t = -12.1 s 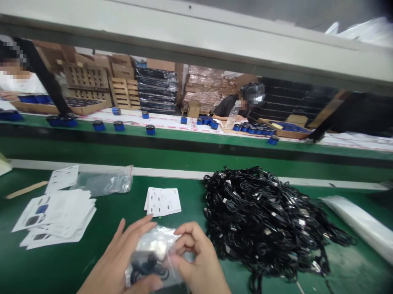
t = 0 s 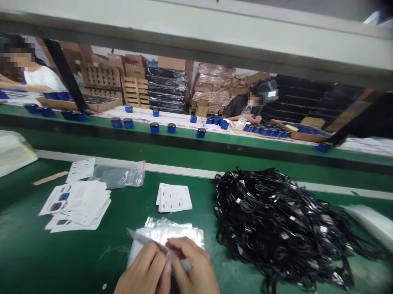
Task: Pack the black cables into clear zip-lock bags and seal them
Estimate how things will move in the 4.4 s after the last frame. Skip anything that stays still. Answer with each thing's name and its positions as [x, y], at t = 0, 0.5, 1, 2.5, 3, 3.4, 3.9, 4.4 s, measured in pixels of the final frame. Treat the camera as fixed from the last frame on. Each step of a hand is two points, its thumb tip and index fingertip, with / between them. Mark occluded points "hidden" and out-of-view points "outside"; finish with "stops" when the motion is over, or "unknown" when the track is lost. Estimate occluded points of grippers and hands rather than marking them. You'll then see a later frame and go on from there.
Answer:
clear zip-lock bag with printed leaflet: [154, 245] [151, 246] [148, 247] [155, 240] [174, 241] [174, 252] [170, 272] [177, 281]
coiled black USB cable: hidden [248, 236] [225, 233] [174, 257] [176, 247] [176, 255] [164, 274] [176, 285]
right hand: [177, 257]/[166, 247] [243, 228]/[244, 222] [236, 233]/[234, 232] [179, 265]/[181, 259] unknown

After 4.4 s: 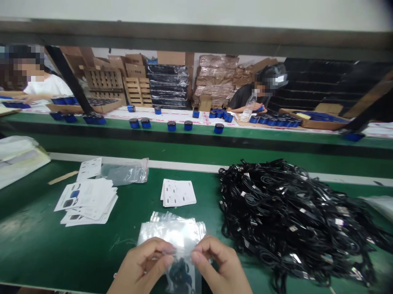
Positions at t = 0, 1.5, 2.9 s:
coiled black USB cable: [180, 276] [185, 282] [179, 284]

